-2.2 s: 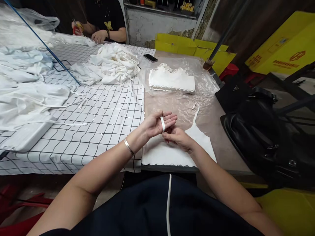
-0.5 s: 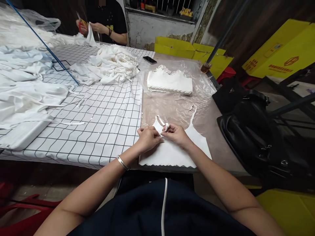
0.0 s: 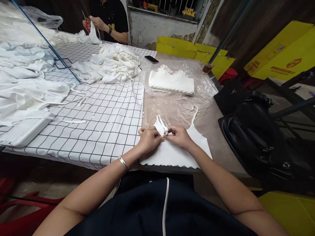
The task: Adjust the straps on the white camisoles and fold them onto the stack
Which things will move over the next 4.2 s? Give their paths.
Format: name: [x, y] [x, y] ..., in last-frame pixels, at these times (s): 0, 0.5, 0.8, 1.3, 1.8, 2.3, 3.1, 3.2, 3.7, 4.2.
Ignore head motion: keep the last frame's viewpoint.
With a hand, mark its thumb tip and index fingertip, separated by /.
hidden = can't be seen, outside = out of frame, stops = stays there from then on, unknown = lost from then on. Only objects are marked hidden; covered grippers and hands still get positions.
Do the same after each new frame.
white camisole: [173, 151] [174, 149] [173, 149] [171, 151] [166, 148] [181, 151] [175, 151] stops
left hand: [163, 138]/[161, 140] [167, 170]/[168, 151] [167, 173]/[168, 151] [192, 117]/[188, 117] [197, 98]/[197, 98] [194, 132]/[193, 134] [185, 146]/[180, 143] [184, 146]/[182, 143] [187, 143]/[184, 145] [187, 143]/[184, 145]
right hand: [163, 136]/[165, 135] [158, 112]/[158, 110] [158, 107]/[161, 109] [173, 155]/[172, 140] [190, 140]/[186, 137] [200, 132]/[197, 133] [198, 131]/[197, 132] [194, 134]/[193, 135] [191, 140]/[192, 142] [190, 140]/[191, 141]

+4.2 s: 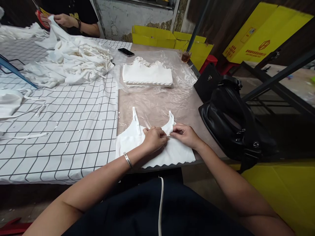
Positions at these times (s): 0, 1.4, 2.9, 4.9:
white camisole: [157, 149] [156, 150] [151, 143] [150, 40]
left hand: [168, 137]/[166, 140] [169, 138]/[166, 141] [170, 177]/[177, 157] unknown
right hand: [170, 134]/[171, 135] [171, 135]/[172, 136] [170, 108]/[172, 105] [191, 30]/[197, 27]

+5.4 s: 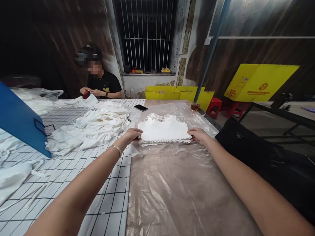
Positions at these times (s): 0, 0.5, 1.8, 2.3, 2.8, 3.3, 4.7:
white camisole: hidden hidden [73, 215] [103, 217] [101, 218] outside outside
left hand: [142, 136]/[143, 133] [154, 128]/[153, 123] outside/[79, 234] [85, 184]/[79, 184] [89, 179]/[83, 177] [156, 229]/[151, 199] [199, 204]/[189, 195]
right hand: [186, 133]/[188, 132] [173, 129]/[174, 124] outside/[187, 224] outside outside/[133, 235] [166, 222]/[173, 188] outside/[210, 208]

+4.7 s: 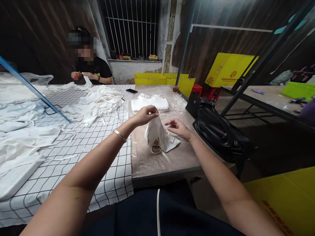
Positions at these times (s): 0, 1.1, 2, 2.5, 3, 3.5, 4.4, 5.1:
white camisole: [158, 135] [162, 112] [160, 117] [158, 111] [161, 94] [161, 150] [162, 154] [161, 130]
left hand: [160, 115]/[157, 115] [146, 100]/[141, 102] [117, 104]/[117, 108] [122, 99]/[120, 98] [134, 118]/[135, 124] [136, 167]/[140, 166] [143, 144]/[141, 142] unknown
right hand: [166, 129]/[168, 124] [191, 101]/[192, 101] [201, 102]/[201, 99] [203, 89]/[204, 89] [195, 97]/[194, 96] [198, 154]/[192, 156] [181, 141]/[182, 142] [184, 126]/[187, 123]

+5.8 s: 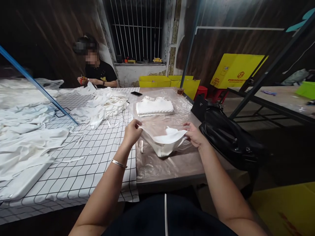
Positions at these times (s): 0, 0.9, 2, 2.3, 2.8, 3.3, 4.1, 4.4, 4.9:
white camisole: [165, 142] [162, 149] [165, 116] [158, 145] [170, 154] [170, 156] [168, 151] [167, 148] [173, 151]
left hand: [138, 128]/[139, 125] [144, 138]/[142, 135] [203, 163]/[196, 136] [154, 172]/[159, 165] [149, 170]/[152, 165] [154, 168]/[153, 152] [162, 180]/[171, 171] [151, 143]/[160, 146] [153, 132]/[161, 131]
right hand: [184, 129]/[185, 125] [179, 141]/[178, 134] unknown

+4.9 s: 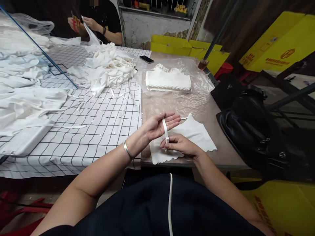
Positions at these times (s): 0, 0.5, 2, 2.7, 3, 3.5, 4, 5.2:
white camisole: [186, 139] [176, 143] [181, 141] [175, 141] [178, 140] [176, 146] [169, 142] [174, 152]
left hand: [165, 113]/[174, 113] [167, 132]/[162, 132] [167, 136]/[164, 140] [163, 171]/[169, 153] [153, 161]/[160, 158] [161, 162]/[166, 150] [190, 179]/[198, 160] [202, 130]/[211, 135]
right hand: [163, 146]/[160, 147] [180, 121]/[179, 121] [167, 134]/[170, 135] [160, 109]/[164, 110] [199, 133]/[208, 133] [196, 127]/[202, 131] [188, 92]/[191, 96] [197, 151]/[190, 148]

